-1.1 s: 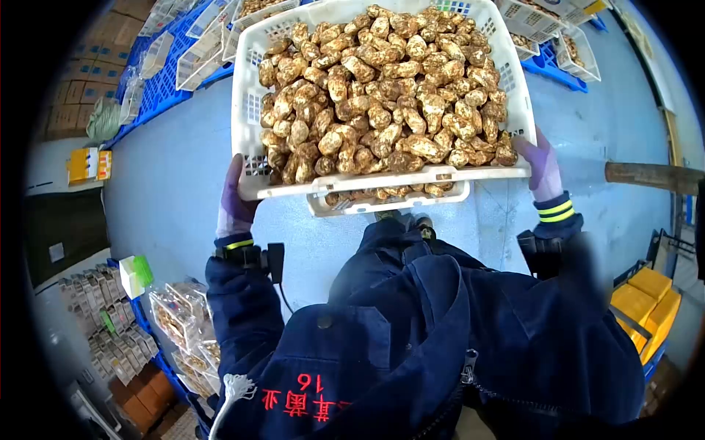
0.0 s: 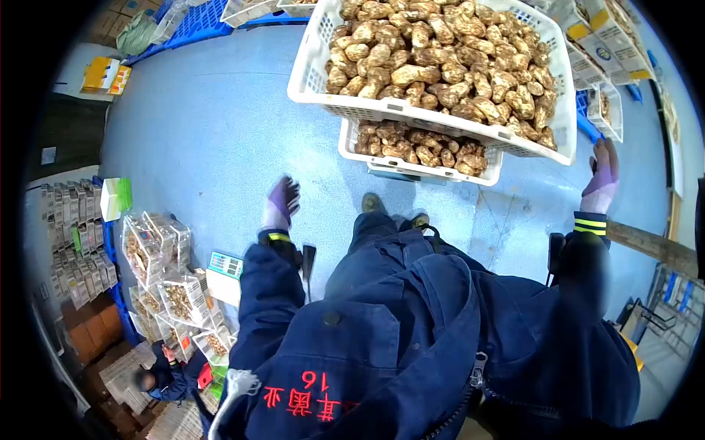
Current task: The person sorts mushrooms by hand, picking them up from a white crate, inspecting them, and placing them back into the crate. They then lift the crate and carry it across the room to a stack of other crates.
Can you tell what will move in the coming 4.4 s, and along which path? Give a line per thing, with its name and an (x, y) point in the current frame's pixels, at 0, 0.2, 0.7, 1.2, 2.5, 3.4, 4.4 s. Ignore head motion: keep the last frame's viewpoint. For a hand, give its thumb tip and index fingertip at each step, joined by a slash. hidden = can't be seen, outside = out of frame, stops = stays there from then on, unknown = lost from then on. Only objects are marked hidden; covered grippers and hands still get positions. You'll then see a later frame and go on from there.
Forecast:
left hand: (282, 176)/(291, 181) (296, 237)/(301, 243) (246, 222)/(251, 225) (268, 145)/(273, 150) (297, 105)/(299, 110) (295, 63)/(298, 69) (313, 70)/(315, 77)
right hand: (603, 145)/(606, 136) (612, 123)/(618, 106) (527, 63)/(526, 33) (550, 89)/(541, 74) (285, 385)/(310, 378) (187, 250)/(210, 241) (168, 250)/(192, 246)

